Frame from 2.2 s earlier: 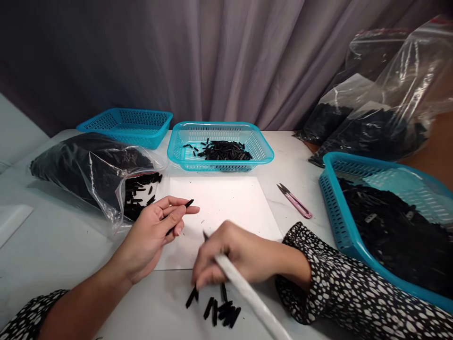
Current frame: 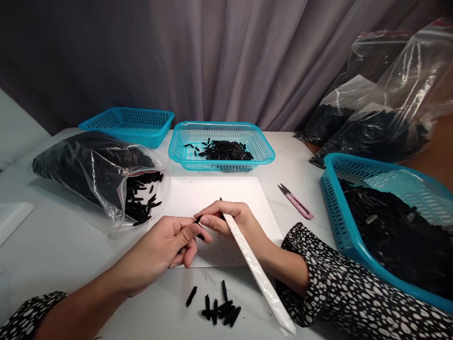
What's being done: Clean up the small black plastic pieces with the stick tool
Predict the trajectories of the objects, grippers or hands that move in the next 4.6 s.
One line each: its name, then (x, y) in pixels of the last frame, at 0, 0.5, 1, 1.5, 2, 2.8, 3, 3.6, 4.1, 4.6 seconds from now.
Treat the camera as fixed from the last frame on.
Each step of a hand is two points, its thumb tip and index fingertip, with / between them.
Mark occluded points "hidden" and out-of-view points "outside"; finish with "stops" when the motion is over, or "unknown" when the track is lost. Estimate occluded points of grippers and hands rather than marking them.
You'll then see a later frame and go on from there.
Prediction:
long white stick tool: (255, 265) (275, 236) (273, 234) (272, 230) (268, 249) (269, 255) (271, 254) (267, 243) (269, 247) (276, 224)
handful of black plastic pieces: (174, 242) (176, 247) (166, 239) (172, 217) (174, 234) hidden hidden hidden (174, 234) (172, 234)
left hand: (207, 220)/(210, 244) (198, 210)/(195, 243) (190, 203)/(179, 228) (194, 201)/(183, 223) (190, 202)/(189, 225) (190, 204)/(192, 209) (192, 201)/(192, 217) (196, 207)/(194, 222) (194, 204)/(193, 221) (190, 203)/(195, 198)
right hand: (198, 219)/(197, 225) (205, 212)/(216, 223) (206, 210)/(202, 209) (211, 208)/(209, 211) (201, 213)/(205, 226) (204, 211)/(200, 208) (206, 209)/(203, 207) (205, 205)/(207, 217) (206, 204)/(203, 204) (212, 198)/(209, 211)

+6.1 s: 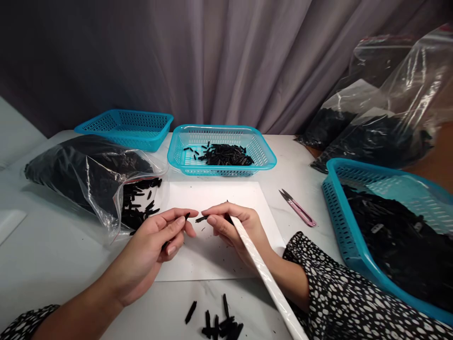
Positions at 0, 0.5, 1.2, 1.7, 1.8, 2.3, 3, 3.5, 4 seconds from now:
long white stick tool: (265, 275) (273, 258) (270, 263) (283, 234) (276, 238) (266, 241) (266, 232) (262, 239) (266, 247)
handful of black plastic pieces: (166, 245) hidden hidden hidden hidden hidden (177, 239) hidden hidden
left hand: (190, 213)/(194, 216) (196, 215)/(194, 232) (192, 212)/(197, 226) (195, 220)/(197, 224) (197, 222)/(196, 233) (204, 231)/(193, 245) (191, 220)/(198, 216) (199, 222)/(192, 235) (200, 225)/(192, 238)
right hand: (205, 218)/(201, 216) (207, 216)/(203, 212) (204, 219)/(204, 223) (215, 205)/(214, 220) (212, 206)/(212, 224) (200, 220)/(206, 230) (207, 209)/(203, 214) (206, 210)/(210, 227) (205, 213)/(201, 217)

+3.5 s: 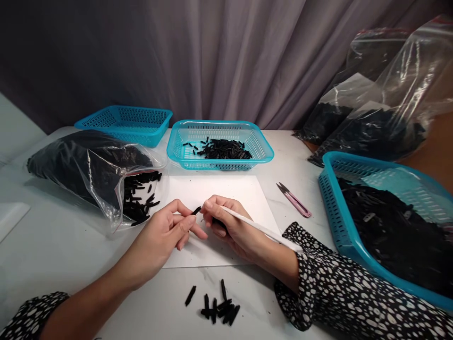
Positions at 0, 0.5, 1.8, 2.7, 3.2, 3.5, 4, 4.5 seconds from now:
long white stick tool: (258, 227) (261, 234) (249, 264) (236, 251) (260, 244) (262, 245) (271, 230) (272, 234)
left hand: (198, 213)/(191, 226) (199, 215)/(191, 228) (194, 213)/(186, 225) (197, 222)/(188, 234) (195, 218)/(189, 229) (195, 221)/(190, 232) (185, 211)/(189, 199) (193, 211)/(193, 209)
right hand: (204, 200)/(208, 217) (203, 203)/(199, 208) (203, 209)/(199, 211) (209, 206)/(210, 211) (199, 207)/(198, 224) (198, 209)/(199, 220) (206, 200)/(197, 203) (206, 201)/(196, 204)

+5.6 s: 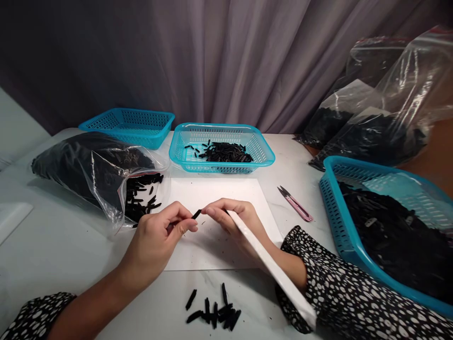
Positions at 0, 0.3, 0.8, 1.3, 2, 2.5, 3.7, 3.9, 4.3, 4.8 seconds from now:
long white stick tool: (268, 263) (266, 251) (274, 239) (277, 235) (280, 229) (282, 228) (276, 221) (276, 221) (279, 251) (287, 264)
small black plastic piece: hidden hidden hidden (192, 212) (197, 220) (195, 220) (205, 225) (205, 225) (202, 228) (193, 233)
left hand: (196, 217)/(191, 227) (199, 222)/(194, 233) (190, 209)/(182, 192) (196, 211)/(187, 205) (195, 217)/(195, 219) (195, 211)/(193, 212) (206, 231)/(205, 243) (206, 233)/(205, 244) (212, 229)/(207, 239) (204, 227)/(194, 237)
right hand: (204, 210)/(201, 220) (200, 211)/(203, 225) (206, 205)/(197, 209) (208, 204)/(198, 208) (211, 208)/(203, 211) (211, 210)/(203, 216) (207, 216)/(206, 225) (206, 218)/(204, 226) (202, 220)/(200, 225) (209, 210)/(202, 220)

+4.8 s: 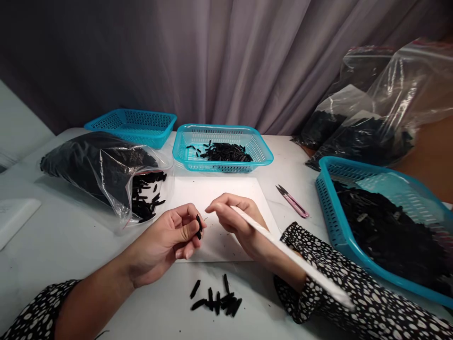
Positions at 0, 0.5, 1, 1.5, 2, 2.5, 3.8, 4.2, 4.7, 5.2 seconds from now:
long white stick tool: (285, 250) (305, 205) (306, 233) (307, 274) (304, 274) (306, 276) (298, 240) (286, 238) (280, 235) (256, 222)
small black plastic piece: (199, 224) (199, 217) (195, 215) (203, 221) (208, 227) (208, 228) (218, 264) (220, 267) (219, 265) (219, 255)
left hand: (210, 218)/(199, 229) (205, 210)/(202, 223) (200, 208)/(200, 220) (208, 214)/(204, 230) (215, 224)/(208, 239) (214, 223)/(208, 238) (227, 262)/(214, 280) (233, 266)/(211, 282) (232, 263)/(213, 276) (236, 248)/(214, 262)
right hand: (213, 203)/(206, 213) (241, 155)/(226, 178) (218, 126)/(215, 133) (218, 233)/(231, 242) (215, 236)/(229, 244) (215, 237)/(229, 246) (219, 281)/(249, 267) (217, 288)/(247, 267) (217, 286)/(248, 261) (221, 263)/(240, 250)

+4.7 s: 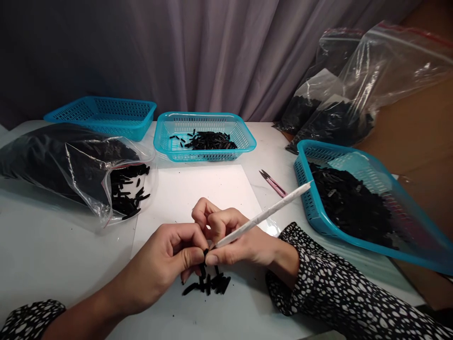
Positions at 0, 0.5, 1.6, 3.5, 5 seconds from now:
long white stick tool: (260, 218) (239, 209) (251, 191) (240, 262) (236, 256)
small black plastic piece: (205, 254) (203, 244) hidden hidden hidden
handful of black plastic pieces: hidden hidden hidden (137, 199) (174, 226)
left hand: (217, 250)/(199, 265) (220, 235)/(199, 252) (202, 281)/(199, 295) (128, 191)/(141, 182) (185, 202)/(188, 218)
right hand: (203, 275)/(232, 246) (206, 252)/(225, 237) (200, 209)/(211, 213) (197, 211)/(192, 211) (198, 208)/(200, 222)

